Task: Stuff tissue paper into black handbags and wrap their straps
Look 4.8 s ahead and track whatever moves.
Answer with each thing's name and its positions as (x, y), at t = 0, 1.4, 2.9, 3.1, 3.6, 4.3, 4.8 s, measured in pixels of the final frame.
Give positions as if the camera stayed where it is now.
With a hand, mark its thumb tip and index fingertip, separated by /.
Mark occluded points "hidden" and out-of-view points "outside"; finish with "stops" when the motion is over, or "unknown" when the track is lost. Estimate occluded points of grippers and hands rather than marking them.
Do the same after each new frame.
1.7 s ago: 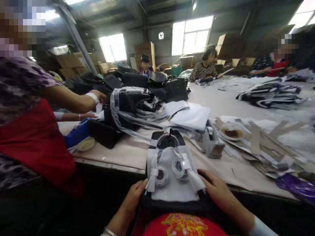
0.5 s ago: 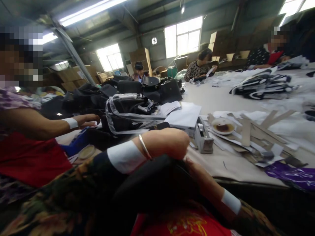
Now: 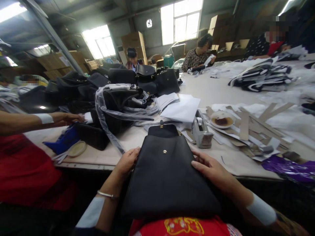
black handbag with gold clasp: (167, 172) (162, 164) (162, 147) stops
white tissue paper sheet: hidden hidden (178, 106) (177, 106) (177, 112) (159, 126) (150, 144)
left hand: (142, 146)/(145, 151) (165, 155)/(165, 145) (174, 114)/(174, 109) (170, 115)/(171, 110) (170, 113)/(168, 111) (149, 115)/(167, 119) (137, 127)/(147, 122)
right hand: (192, 161)/(189, 153) (165, 160)/(165, 144) (179, 107)/(178, 109) (184, 103)/(182, 106) (181, 120)/(177, 121) (154, 156)/(145, 156) (176, 122)/(172, 121)

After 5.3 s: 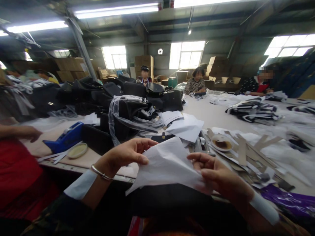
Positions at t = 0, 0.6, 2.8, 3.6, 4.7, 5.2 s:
black handbag with gold clasp: (167, 197) (167, 197) (171, 183) (171, 181) (163, 175) (169, 169)
white tissue paper sheet: (167, 167) (176, 186) (175, 164) (175, 159) (163, 159) (164, 151)
left hand: (149, 163)/(161, 147) (150, 176)/(159, 156) (177, 173)/(175, 157) (177, 166)/(175, 154) (162, 166)/(161, 154) (166, 159)/(166, 152)
right hand: (202, 169)/(188, 157) (188, 163)/(182, 157) unknown

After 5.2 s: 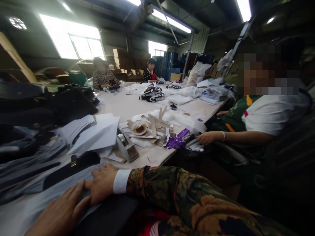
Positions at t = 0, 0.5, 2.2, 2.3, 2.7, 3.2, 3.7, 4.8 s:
black handbag with gold clasp: (94, 206) (89, 218) (90, 214) (87, 219) (87, 230) (92, 225) (98, 221) (96, 220)
white tissue paper sheet: (74, 190) (88, 189) (91, 185) (88, 189) (91, 189) (92, 190) (92, 196) (93, 188)
white paper roll: hidden hidden hidden (184, 142) (124, 158) (55, 174) (63, 192) hidden
left hand: (84, 198)/(84, 184) (89, 204)/(87, 186) (86, 204)/(84, 186) (87, 203)/(84, 185) (90, 204)/(85, 186) (91, 206)/(86, 187) (91, 208)/(84, 188) (87, 205)/(78, 192)
right hand: (78, 209)/(82, 183) (94, 184)/(99, 170) unknown

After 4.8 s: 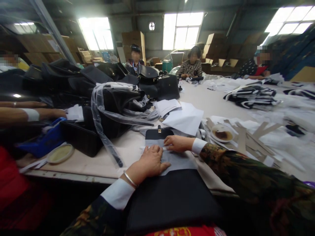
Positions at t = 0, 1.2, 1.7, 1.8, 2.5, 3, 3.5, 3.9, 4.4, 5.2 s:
black handbag with gold clasp: (170, 178) (169, 168) (169, 163) (169, 163) (170, 183) (171, 186) (171, 187) (172, 187) (171, 186) (166, 189)
white tissue paper sheet: (172, 156) hidden (169, 165) (169, 165) (162, 168) (172, 170) (170, 172) (167, 174) (168, 172) (156, 173)
right hand: (166, 148)/(162, 147) (163, 150)/(165, 148) (162, 154)/(163, 148) (162, 154)/(163, 149) (166, 159)/(167, 161) (167, 157)/(175, 161) (169, 163)/(175, 168) (171, 167)/(171, 171) (168, 169)/(171, 168) (169, 193)/(166, 166)

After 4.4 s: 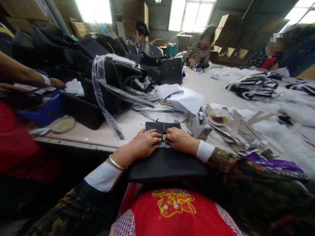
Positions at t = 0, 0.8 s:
white tissue paper sheet: (165, 145) (154, 144)
left hand: (158, 147)/(162, 142) (152, 134)/(152, 145)
right hand: (166, 141)/(168, 141) (165, 158)/(163, 139)

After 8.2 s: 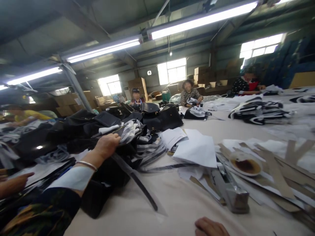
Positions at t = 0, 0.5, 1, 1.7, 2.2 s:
black handbag with plastic-wrapped straps: (123, 141) (131, 136) (152, 180) outside outside
left hand: (116, 141)/(118, 144) (121, 133)/(110, 132) unknown

